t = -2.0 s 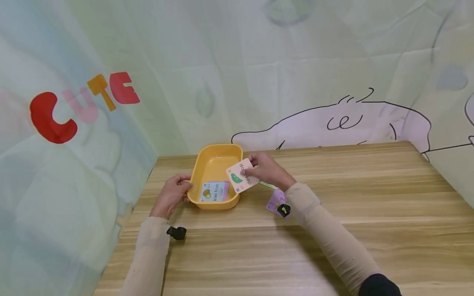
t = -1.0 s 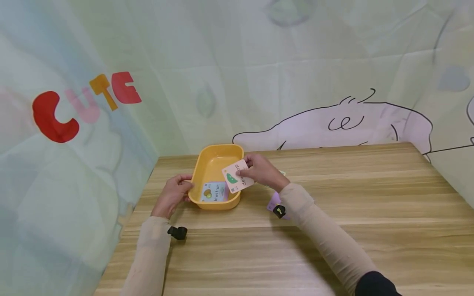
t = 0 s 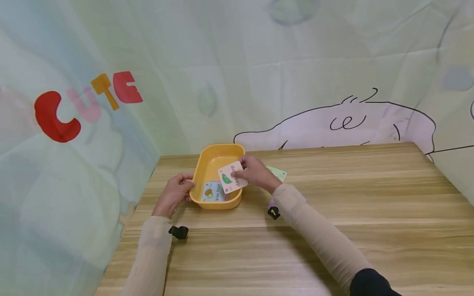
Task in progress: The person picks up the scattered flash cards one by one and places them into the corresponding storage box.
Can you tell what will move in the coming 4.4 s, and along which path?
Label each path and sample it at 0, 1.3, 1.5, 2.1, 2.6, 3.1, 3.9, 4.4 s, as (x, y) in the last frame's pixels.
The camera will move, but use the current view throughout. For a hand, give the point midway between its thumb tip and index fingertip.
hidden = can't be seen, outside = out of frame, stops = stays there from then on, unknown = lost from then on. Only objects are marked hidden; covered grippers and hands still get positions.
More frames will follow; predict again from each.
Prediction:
peach dewdrop flash card: (233, 177) (221, 174) stops
right hand: (225, 171) (215, 168) stops

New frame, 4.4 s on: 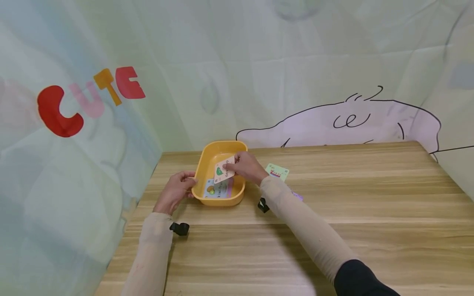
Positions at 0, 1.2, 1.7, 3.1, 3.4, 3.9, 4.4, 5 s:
peach dewdrop flash card: (224, 170) (219, 183) stops
right hand: (220, 167) (219, 167) (219, 167) (235, 168) (244, 170) (258, 174) (267, 183) (276, 192)

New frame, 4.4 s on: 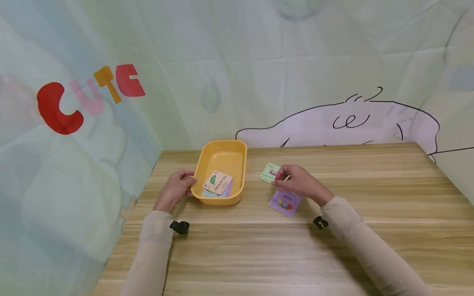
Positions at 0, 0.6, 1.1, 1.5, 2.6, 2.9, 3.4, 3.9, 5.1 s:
purple flash card: (286, 201) (286, 201) (284, 202) (284, 202) (284, 201) (285, 201) (285, 201) (285, 200) (285, 187)
right hand: (266, 182) (275, 191) (276, 197) (277, 200) (277, 197) (277, 197) (277, 195) (275, 195) (277, 181)

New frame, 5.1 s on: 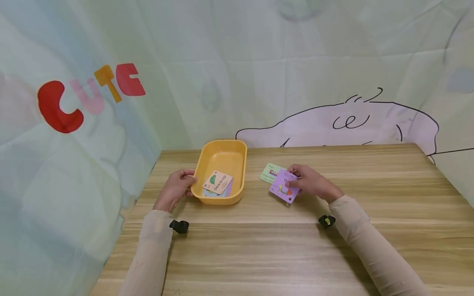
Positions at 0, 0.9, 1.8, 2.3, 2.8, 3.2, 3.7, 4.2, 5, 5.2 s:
purple flash card: (285, 187) (282, 177) (274, 173) (267, 171) (258, 169) (251, 167) (243, 167) (235, 167) (230, 170) (228, 170)
right hand: (277, 181) (272, 171) (265, 167) (258, 165) (249, 163) (243, 163) (235, 162) (228, 164) (222, 165) (221, 165)

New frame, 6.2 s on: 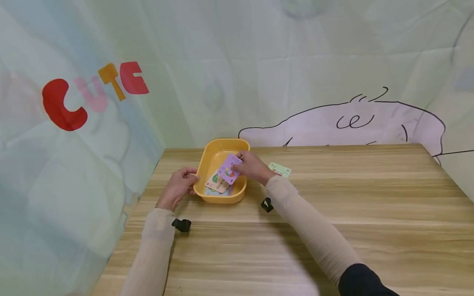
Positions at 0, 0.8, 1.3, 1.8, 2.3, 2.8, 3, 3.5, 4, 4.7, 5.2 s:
purple flash card: (230, 169) (221, 178) stops
right hand: (225, 165) (224, 166) (224, 166) (228, 162) (243, 164) (256, 162) (261, 162) (266, 166) (267, 171) stops

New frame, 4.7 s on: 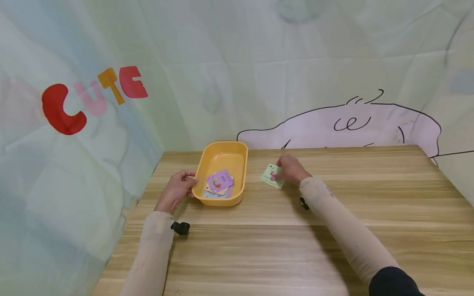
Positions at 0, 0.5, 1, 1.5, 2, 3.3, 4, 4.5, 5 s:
light green flash card: (274, 176) (274, 173) (277, 172) (277, 173) (279, 171) (277, 161) (271, 162) (264, 164) (258, 165)
right hand: (265, 174) (266, 172) (268, 168) (271, 169) (273, 167) (275, 157) (267, 157) (261, 158) (255, 160)

